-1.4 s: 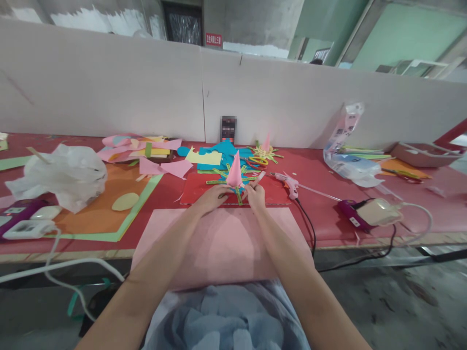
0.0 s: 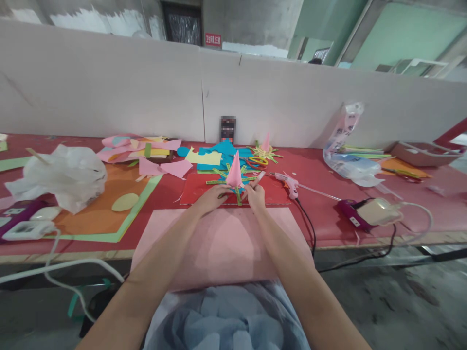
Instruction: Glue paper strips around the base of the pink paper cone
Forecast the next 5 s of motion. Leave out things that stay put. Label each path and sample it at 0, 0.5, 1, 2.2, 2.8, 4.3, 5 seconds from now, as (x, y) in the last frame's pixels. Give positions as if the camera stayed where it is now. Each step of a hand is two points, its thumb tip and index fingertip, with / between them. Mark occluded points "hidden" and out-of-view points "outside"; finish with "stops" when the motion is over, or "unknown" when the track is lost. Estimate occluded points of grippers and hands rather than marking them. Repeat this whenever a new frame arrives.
pink pen: (255, 182) (257, 182) (259, 182) (262, 183) (253, 182) (265, 183) (265, 187)
right hand: (246, 185)/(249, 192) (248, 185)/(249, 191) (249, 180)/(248, 189) (244, 179)/(246, 188) (238, 187)/(244, 194) (248, 178)/(249, 186) (254, 176)/(251, 180)

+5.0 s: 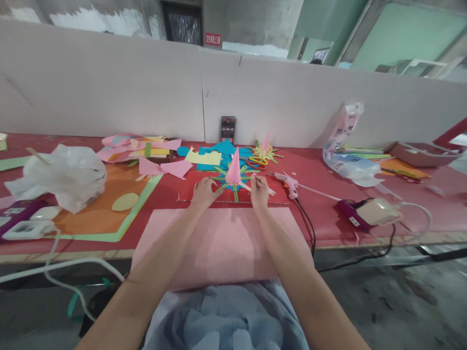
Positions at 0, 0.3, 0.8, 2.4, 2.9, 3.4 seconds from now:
pink pen: (265, 187) (264, 189) (267, 188) hidden hidden (252, 191)
left hand: (223, 189)/(217, 187) (220, 189)/(218, 189) (210, 179)/(211, 177) (219, 184)/(223, 173) (225, 188)/(228, 176) (222, 182)/(222, 170)
right hand: (254, 176)/(251, 180) (259, 175)/(255, 177) (267, 176)/(264, 177) unknown

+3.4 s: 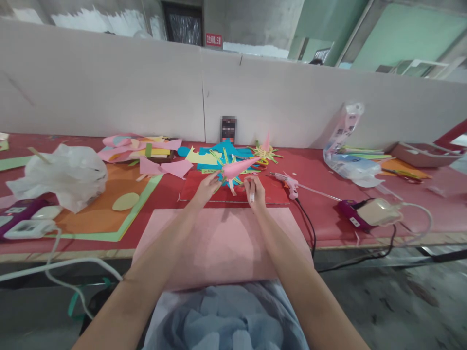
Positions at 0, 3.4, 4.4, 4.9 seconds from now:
pink pen: (252, 191) (264, 188) (254, 185) (257, 184)
left hand: (223, 182)/(222, 170) (222, 190)/(232, 185) (224, 193)/(232, 189) (224, 193)/(232, 189)

